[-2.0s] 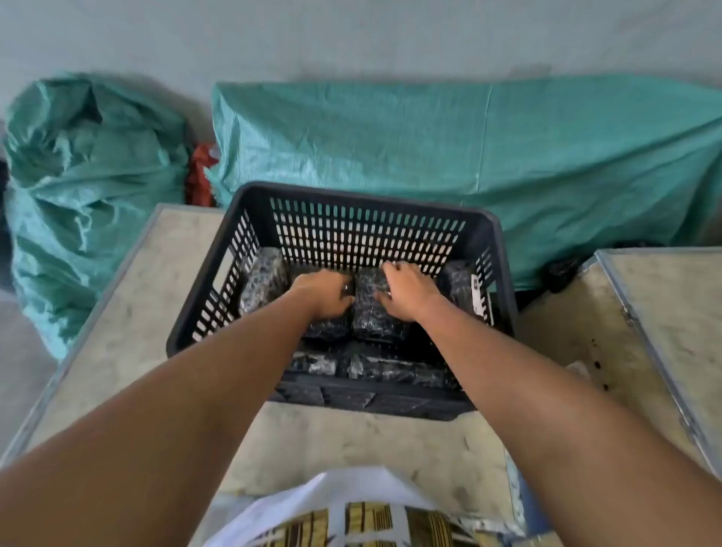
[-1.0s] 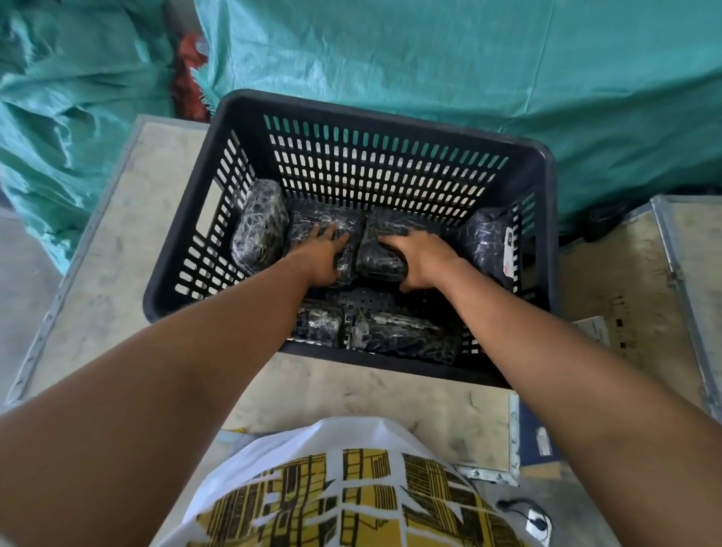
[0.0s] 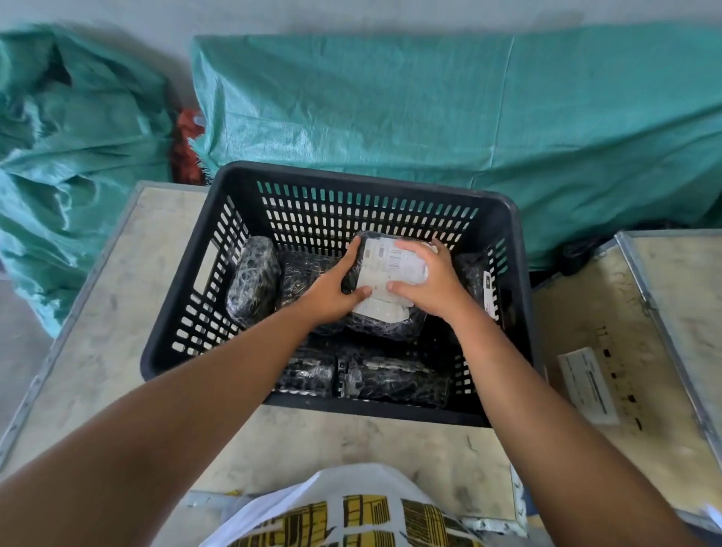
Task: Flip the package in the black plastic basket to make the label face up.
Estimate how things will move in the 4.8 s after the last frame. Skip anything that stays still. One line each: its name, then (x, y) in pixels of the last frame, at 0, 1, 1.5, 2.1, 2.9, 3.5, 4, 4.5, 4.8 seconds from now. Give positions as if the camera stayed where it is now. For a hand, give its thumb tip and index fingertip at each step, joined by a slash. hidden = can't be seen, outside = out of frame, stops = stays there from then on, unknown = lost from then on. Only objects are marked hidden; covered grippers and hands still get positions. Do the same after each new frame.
black plastic-wrapped package with white label: (388, 284) (390, 300) (385, 337) stops
black package with red-printed label: (476, 284) (476, 284) (476, 284) (433, 314) (443, 288) (416, 271) (405, 268) (407, 275) (424, 292)
left hand: (376, 290)/(359, 234) (359, 335)/(366, 288) (361, 339)/(371, 294) (356, 333)/(370, 294) (401, 268)/(368, 178) (380, 251)/(390, 220) (378, 294)/(379, 245) (381, 290)/(376, 251) (384, 306)/(392, 282)
right hand: (390, 287)/(397, 246) (390, 333)/(395, 284) (433, 275)/(443, 254) (412, 321)/(426, 276) (459, 223)/(500, 183) (408, 291)/(424, 237) (393, 302)/(413, 254) (394, 300)/(410, 256) (413, 308)/(416, 267)

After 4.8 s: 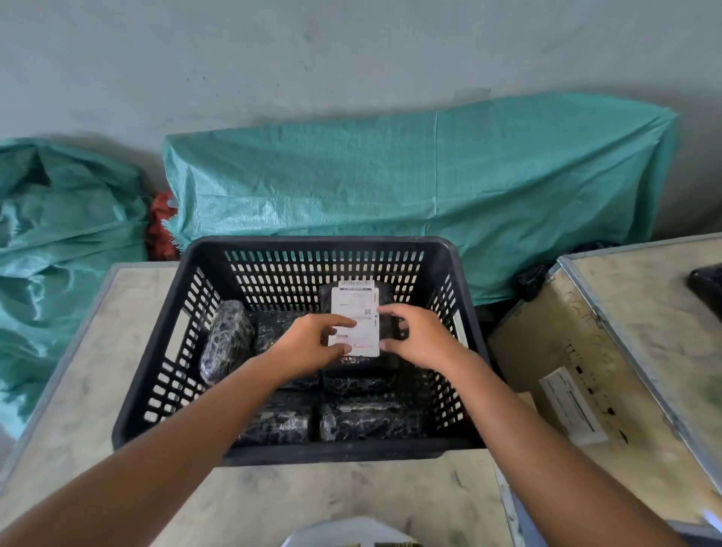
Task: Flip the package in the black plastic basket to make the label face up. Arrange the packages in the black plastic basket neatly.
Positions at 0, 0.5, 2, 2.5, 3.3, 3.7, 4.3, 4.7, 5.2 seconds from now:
black package with red-printed label: (357, 324) (354, 343) (354, 343) (354, 343) (354, 343) (354, 343) hidden hidden hidden
bubble-wrapped package with handwritten label: (371, 420) (371, 413) (364, 303) (362, 320) (362, 317) (363, 318) stops
black wrapped package with creased label: (282, 342) (282, 342) (282, 342) (282, 342) (282, 342) (282, 342) (280, 352) (284, 346) (274, 322)
left hand: (350, 348)/(356, 325) (350, 430)/(364, 394) (355, 280)/(370, 272) (356, 330)/(351, 291) (350, 330)/(338, 287) (253, 312)/(240, 267) (167, 366)/(174, 319) stops
right hand: (378, 347)/(376, 308) (384, 427)/(383, 410) (375, 300)/(375, 275) (377, 316)/(378, 293) (378, 330)/(374, 290) (331, 321)/(327, 282) (263, 374)/(264, 331) (295, 390)/(261, 340) (279, 343)/(260, 338)

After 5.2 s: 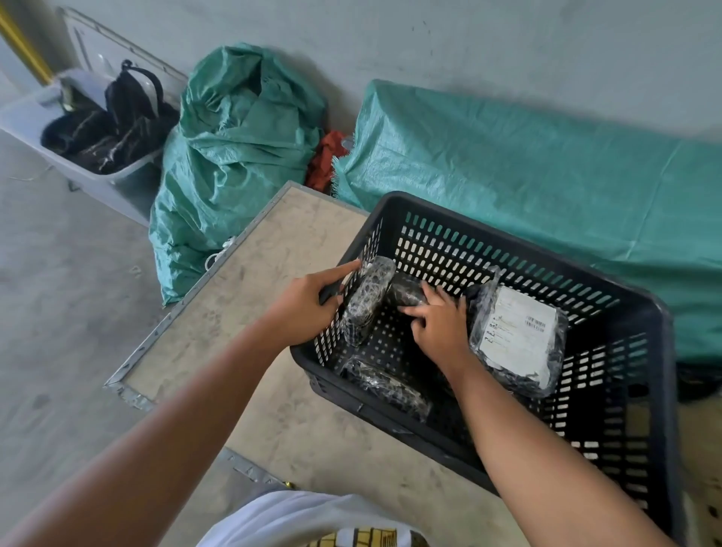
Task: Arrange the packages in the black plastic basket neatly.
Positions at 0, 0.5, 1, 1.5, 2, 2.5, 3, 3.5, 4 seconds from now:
black wrapped package with creased label: (420, 298) (422, 291) (469, 303) (480, 309) (454, 278) (433, 296) (427, 303) (426, 306) (420, 317)
left hand: (334, 292)/(361, 257) (334, 293)/(362, 260) (375, 298)/(397, 271) (446, 289)/(474, 268) (432, 268)/(444, 242) (419, 307)/(431, 267) (408, 310)/(415, 272) (398, 324)/(419, 284) (376, 326)/(406, 300)
right hand: (418, 320)/(401, 306) (416, 308)/(402, 280) (488, 293)/(485, 249) (526, 277)/(519, 239) (468, 298)/(496, 249) (445, 323)/(463, 276) (434, 326)/(455, 273) (439, 299)/(444, 281) (443, 344)/(441, 317)

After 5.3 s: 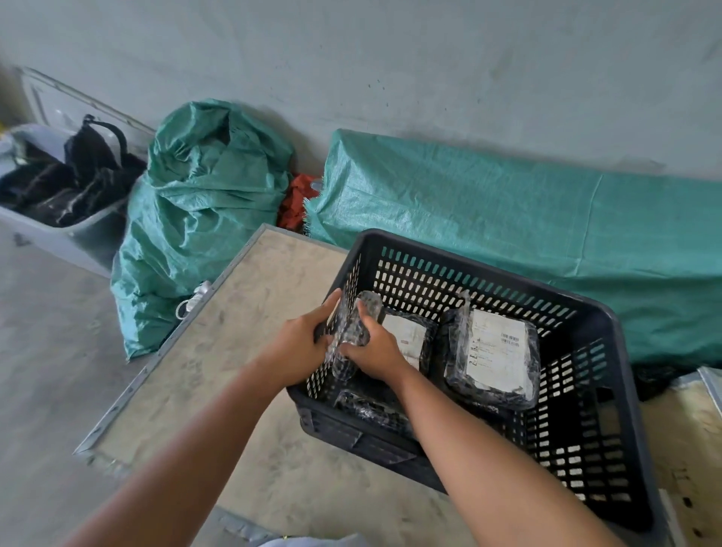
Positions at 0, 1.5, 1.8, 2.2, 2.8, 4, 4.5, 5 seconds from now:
bubble-wrapped package with barcode label: (354, 332) (589, 435) (512, 343) (428, 318) (422, 323) (458, 335) (470, 361) (470, 361)
bubble-wrapped package with barcode label: (373, 411) (373, 411) (373, 411) (373, 411) (373, 411) (373, 411) (389, 418) (393, 398)
left hand: (325, 335)/(338, 285) (452, 328)/(469, 300) (416, 299)/(428, 275) (383, 307)/(397, 286) (386, 349)/(393, 305) (405, 329)/(416, 297) (359, 421)/(384, 402) (361, 393)/(394, 362)
right hand: (337, 346)/(359, 303) (574, 313)/(552, 277) (495, 322)/(517, 267) (421, 332)/(437, 293) (416, 351)/(429, 317) (450, 341)/(447, 312) (408, 445)/(403, 424) (411, 422)/(400, 403)

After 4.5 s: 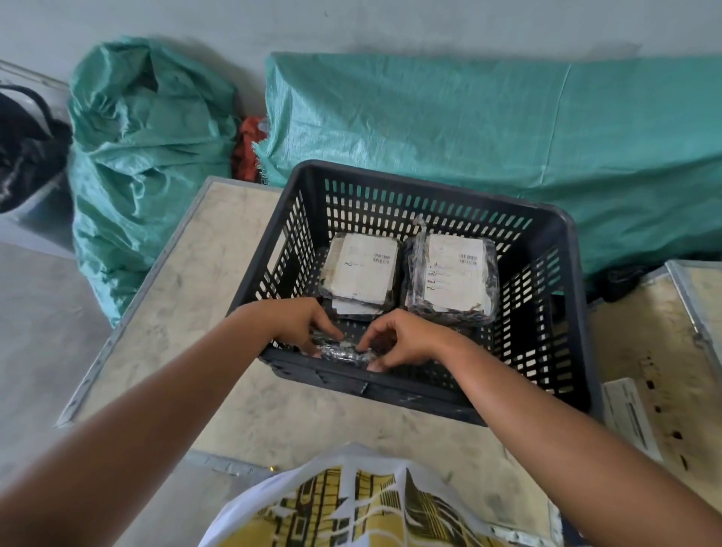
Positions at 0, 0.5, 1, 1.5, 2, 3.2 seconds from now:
bubble-wrapped package with barcode label: (344, 351) (349, 332) (369, 265) (384, 218) (379, 238) (375, 255)
left hand: (318, 358)/(343, 337) (319, 331)/(351, 298) (332, 245)/(360, 237) (350, 233)/(364, 202) (360, 249)/(359, 211) (362, 276)/(358, 232)
right hand: (365, 372)/(357, 354) (368, 351)/(356, 335) (405, 259)/(393, 246) (418, 236)/(423, 192) (372, 272)/(395, 221) (373, 286)/(395, 251)

